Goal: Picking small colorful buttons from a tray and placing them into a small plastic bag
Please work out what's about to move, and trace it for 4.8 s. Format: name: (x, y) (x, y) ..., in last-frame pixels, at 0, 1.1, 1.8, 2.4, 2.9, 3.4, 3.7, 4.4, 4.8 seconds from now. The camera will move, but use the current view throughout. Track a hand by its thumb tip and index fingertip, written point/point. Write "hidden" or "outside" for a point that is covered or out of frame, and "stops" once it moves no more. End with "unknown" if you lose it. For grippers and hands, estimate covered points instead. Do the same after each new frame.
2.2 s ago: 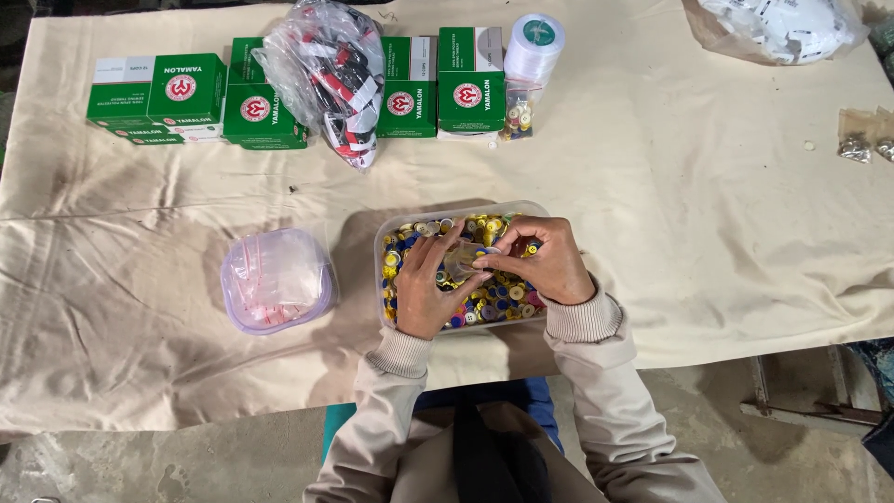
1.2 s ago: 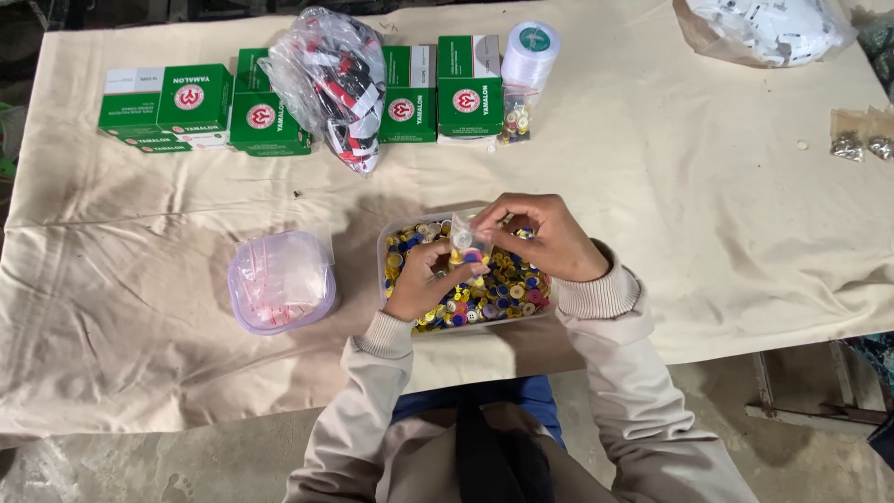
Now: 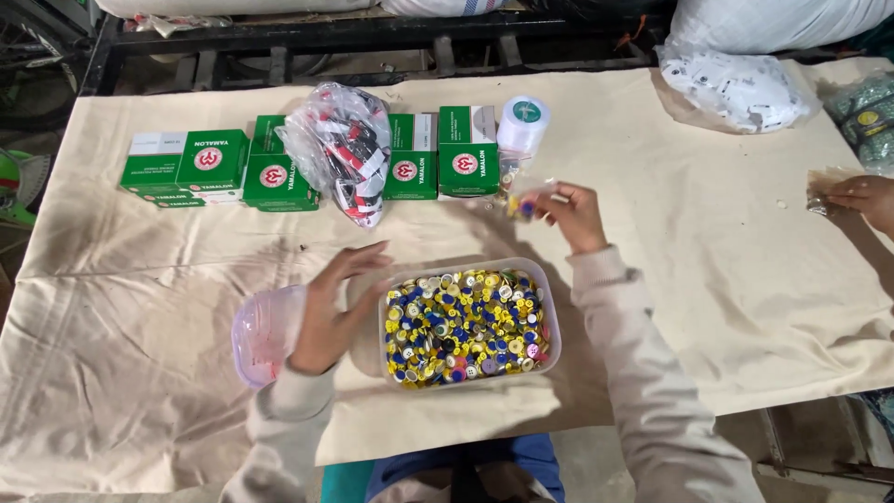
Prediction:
small clear zip bag of colorful buttons: (527, 203) (515, 184) (507, 196) stops
small clear zip bag: hidden (256, 306) (423, 293) (425, 290) (415, 293) (455, 310) (461, 313) (463, 305) (444, 294)
left hand: (387, 278)/(384, 238) (258, 323)/(245, 324) (430, 313)/(420, 318) (439, 312)/(436, 325) (439, 314)/(437, 333) (436, 303)/(451, 289) (439, 305)/(447, 294) (468, 314)/(463, 291) (444, 299)/(437, 282)
right hand: (535, 198)/(533, 196) (505, 205)/(537, 168) (424, 305)/(429, 298) (443, 301)/(432, 291) (454, 300)/(446, 308) (470, 303)/(460, 313) (464, 314)/(467, 312) (462, 304)/(473, 305) (461, 310)/(456, 289)

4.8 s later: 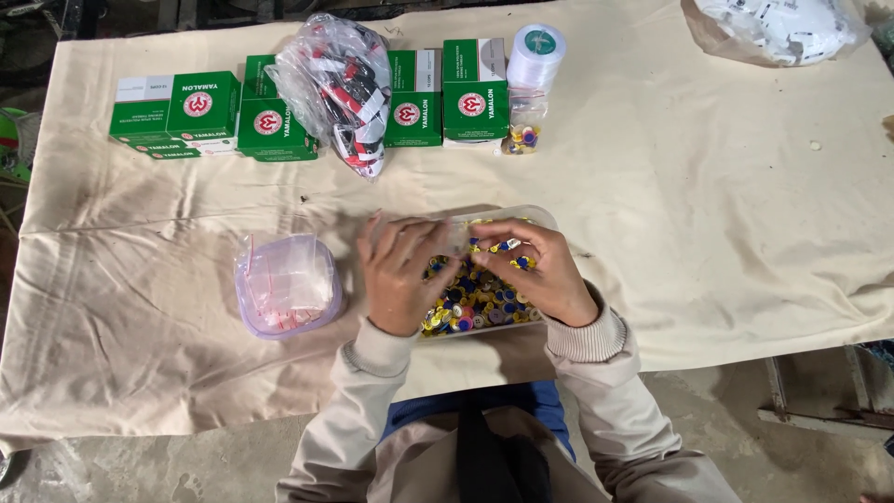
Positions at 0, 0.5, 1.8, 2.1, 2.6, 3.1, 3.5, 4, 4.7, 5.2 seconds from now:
small clear zip bag: (454, 240) (408, 248) (460, 270) (460, 269) (442, 267) (438, 263) (447, 269) (455, 272) (457, 274) (436, 263)
blue button: hidden hidden hidden hidden hidden hidden (496, 250) (478, 262) hidden hidden
left hand: (454, 245)/(446, 227) (430, 258)/(394, 221) (482, 285)/(459, 241) (481, 285)/(459, 240) (463, 280)/(436, 240) (457, 280)/(429, 241) (466, 283)/(441, 244) (480, 286)/(459, 244) (480, 287)/(459, 247) (452, 273)/(427, 240)
right hand: (472, 256)/(467, 234) (447, 281)/(446, 271) (475, 263)/(486, 256) (473, 269)/(484, 262) (482, 264)/(479, 252) (486, 271)/(483, 264) (497, 256)/(496, 235) (474, 268)/(483, 240) (468, 271)/(476, 256) (494, 269)/(493, 256)

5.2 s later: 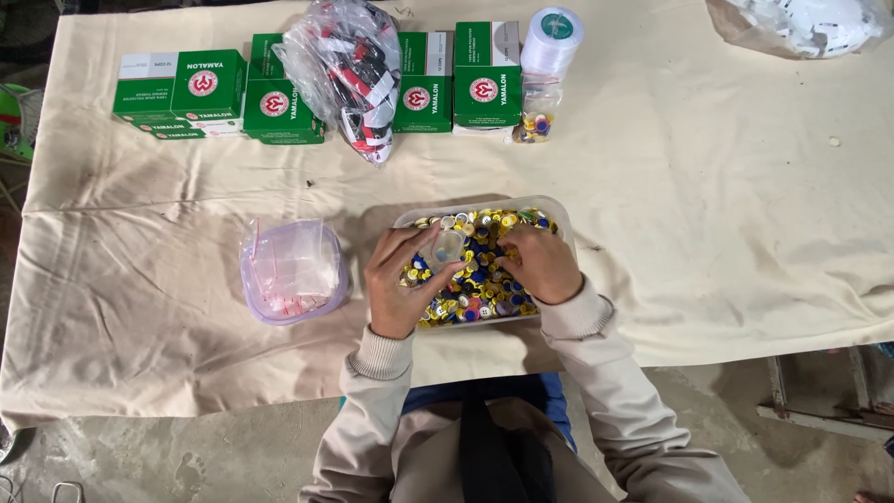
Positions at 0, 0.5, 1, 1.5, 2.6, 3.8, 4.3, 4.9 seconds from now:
small clear zip bag: (446, 249) (455, 258) (472, 264) (474, 262) (474, 260) (473, 259) (475, 258) (453, 248)
left hand: (462, 260)/(438, 225) (471, 270)/(450, 234) (492, 277)/(475, 239) (499, 276)/(481, 235) (497, 273)/(477, 234) (496, 270)/(476, 236) (495, 271)/(475, 232) (472, 259)/(447, 223)
right hand: (502, 257)/(502, 244) (490, 250)/(489, 242) (500, 266)/(495, 251) (500, 261)/(491, 245) (495, 249)/(490, 233) (493, 249)/(492, 236) (487, 260)/(485, 226) (476, 269)/(474, 258)

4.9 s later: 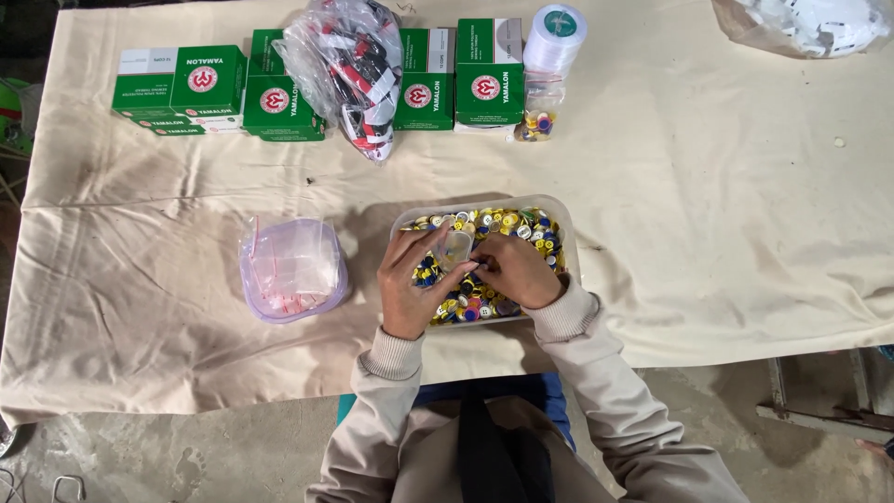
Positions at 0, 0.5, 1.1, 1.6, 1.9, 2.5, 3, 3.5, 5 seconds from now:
small clear zip bag: (453, 247) (455, 252) (467, 255) (445, 246) (441, 247) (466, 256) stops
left hand: (472, 259)/(446, 223) (472, 264)/(449, 227) (488, 267)/(467, 233) (463, 257)/(438, 223) (461, 258)/(433, 225) (482, 270)/(461, 233) stops
right hand: (476, 268)/(474, 257) (494, 242)/(493, 233) (480, 250)/(484, 237) (472, 260)/(470, 253) (461, 264)/(463, 259) (502, 237)/(499, 223) (488, 246)/(490, 233) (490, 246)/(492, 234) (484, 248)/(484, 238)

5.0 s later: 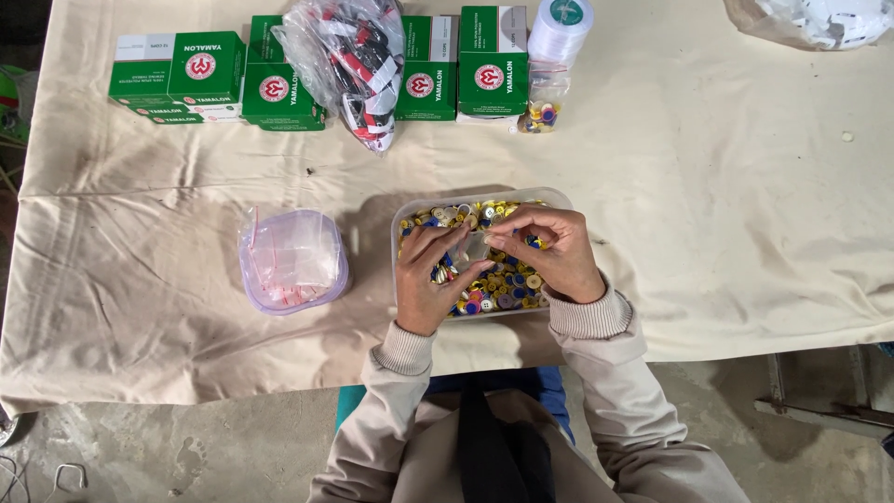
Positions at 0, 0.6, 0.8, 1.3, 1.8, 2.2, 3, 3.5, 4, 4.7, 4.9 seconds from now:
small clear zip bag: (468, 249) (469, 249) (469, 249) (470, 248) (434, 238) (441, 241) (474, 251) (476, 249) (475, 250) (448, 240) (448, 240)
left hand: (488, 258)/(469, 226) (490, 261)/(468, 224) (490, 260)/(470, 224) (489, 260)/(468, 224) (451, 253)/(422, 217) (459, 255)/(432, 219) (492, 261)/(473, 223) (494, 263)/(475, 224) (492, 261)/(475, 226) (464, 253)/(438, 219) (466, 254)/(438, 219)
right hand: (488, 241)/(488, 230) (480, 247)/(482, 237) (480, 247)/(481, 235) (481, 239)/(481, 225) (486, 250)/(489, 244) (486, 252)/(484, 245) (499, 249)/(494, 234) (497, 248)/(499, 235) (490, 253)/(493, 241) (496, 259)/(499, 255) (487, 265)/(487, 260)

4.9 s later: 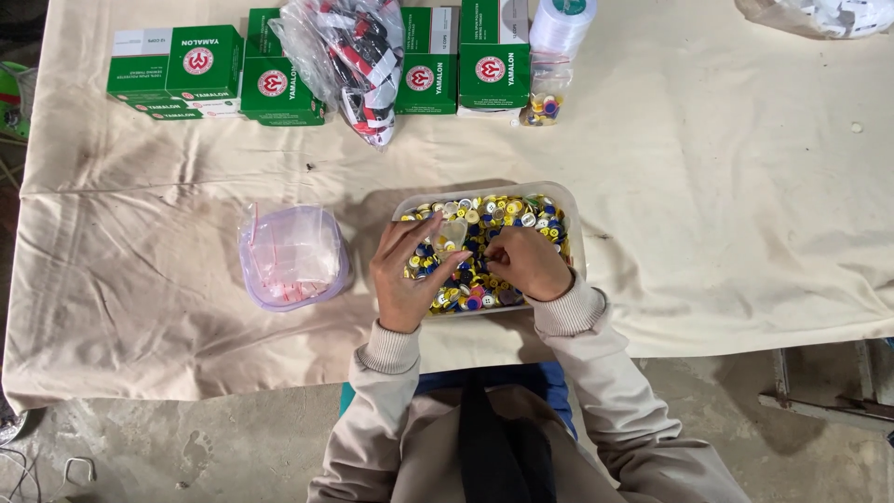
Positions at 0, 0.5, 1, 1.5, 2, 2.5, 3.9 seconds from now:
small clear zip bag: (448, 236) (463, 244) (480, 247) (476, 247) (477, 246) (456, 238) (478, 248)
left hand: (466, 250)/(438, 215) (479, 257)/(456, 220) (497, 258)/(479, 224) (496, 257)/(476, 220) (495, 258)/(473, 219) (475, 251)/(449, 212) (495, 262)/(476, 224)
right hand: (489, 260)/(488, 256) (514, 232)/(511, 216) (496, 235)/(497, 219) (493, 241)/(490, 233) (497, 237)/(496, 219) (495, 275)/(501, 277) (509, 236)/(508, 217)

